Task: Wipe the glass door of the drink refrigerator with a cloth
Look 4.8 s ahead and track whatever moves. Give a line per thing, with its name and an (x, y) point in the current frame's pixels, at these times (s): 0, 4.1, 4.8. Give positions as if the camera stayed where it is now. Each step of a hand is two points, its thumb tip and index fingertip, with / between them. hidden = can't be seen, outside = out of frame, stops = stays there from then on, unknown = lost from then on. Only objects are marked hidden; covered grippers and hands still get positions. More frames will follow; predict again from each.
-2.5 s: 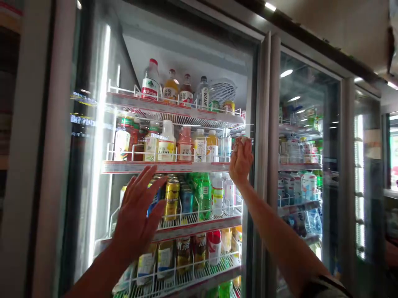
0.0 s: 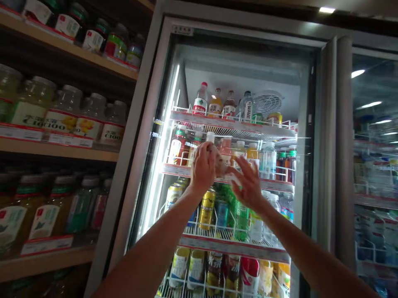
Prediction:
patterned beige cloth: (215, 161) (170, 167) (173, 178)
left hand: (211, 150)/(211, 142) (197, 181)/(193, 162) (189, 193)/(185, 176)
right hand: (231, 177)/(226, 163) (280, 227)/(287, 212) (281, 227)/(288, 211)

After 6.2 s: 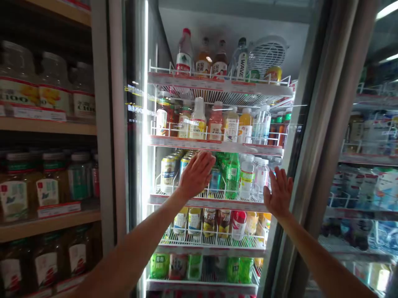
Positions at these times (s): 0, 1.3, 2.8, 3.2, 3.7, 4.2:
patterned beige cloth: (205, 160) (228, 151) (265, 174) (265, 172) (201, 187) (167, 206)
left hand: (202, 167)/(204, 150) (182, 165)/(178, 148) (178, 188)/(174, 173) (175, 196)/(172, 182) (166, 210)/(166, 196) (142, 218)/(140, 200)
right hand: (264, 186)/(271, 172) (233, 162)/(234, 146) (242, 187)/(247, 172) (246, 190)/(248, 175) (210, 202)/(200, 192) (178, 206)/(161, 199)

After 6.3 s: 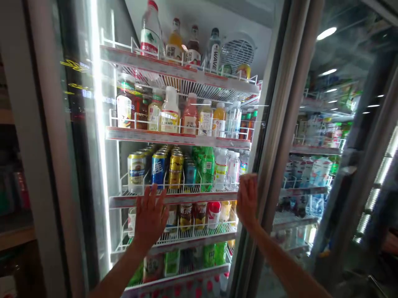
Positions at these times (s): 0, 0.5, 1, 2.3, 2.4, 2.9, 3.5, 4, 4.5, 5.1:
patterned beige cloth: (249, 181) (245, 143) (231, 115) (164, 83) (195, 71) (164, 92) (166, 90) (179, 94) (172, 89) (123, 74)
left hand: (167, 206)/(167, 190) (141, 159)/(131, 140) (136, 159)/(125, 141) (126, 111)/(113, 88) (125, 112)/(113, 89) (166, 86)/(167, 73) (168, 96)/(170, 77) (175, 105)/(179, 85) (168, 97)/(172, 77) (151, 94)/(143, 68)
right hand: (242, 189)/(244, 178) (233, 156)/(234, 141) (222, 132)/(222, 114) (175, 101)/(161, 79) (190, 91)/(182, 69) (176, 125)/(166, 104) (224, 120)/(225, 106) stops

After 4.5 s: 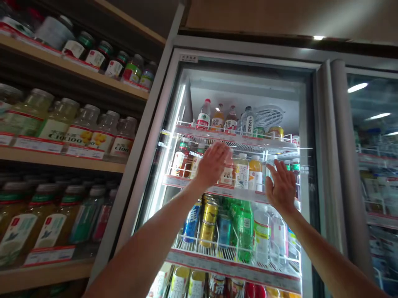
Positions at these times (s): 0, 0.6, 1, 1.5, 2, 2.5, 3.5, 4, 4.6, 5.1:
patterned beige cloth: (221, 151) (191, 145) (198, 152) (219, 175) (166, 161) (194, 170) (171, 169) (216, 182) (182, 178) (213, 193)
left hand: (218, 158)/(221, 144) (206, 156)/(204, 140) (210, 166)/(209, 150) (212, 181)/(217, 165) (190, 174)/(189, 158) (202, 186)/(203, 168) (196, 184)/(194, 166) (211, 192)/(214, 175) (199, 193)/(197, 176) (210, 203)/(213, 185)
right hand: (267, 177)/(266, 164) (266, 176)/(267, 164) (266, 176)/(266, 164) (267, 178)/(266, 164) (268, 183)/(268, 170) (268, 185)/(269, 171) (269, 192)/(270, 177) (270, 199)/(272, 183) (269, 201)/(272, 186) (269, 204)/(272, 187)

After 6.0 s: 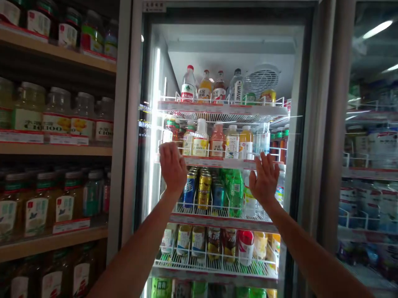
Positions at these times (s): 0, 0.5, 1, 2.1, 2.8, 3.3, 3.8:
patterned beige cloth: (168, 150) (201, 161) (193, 155) hidden (237, 156) (286, 167) (279, 173)
left hand: (192, 163)/(187, 147) (198, 170)/(199, 153) (198, 166)/(199, 150) (189, 173)/(180, 157) stops

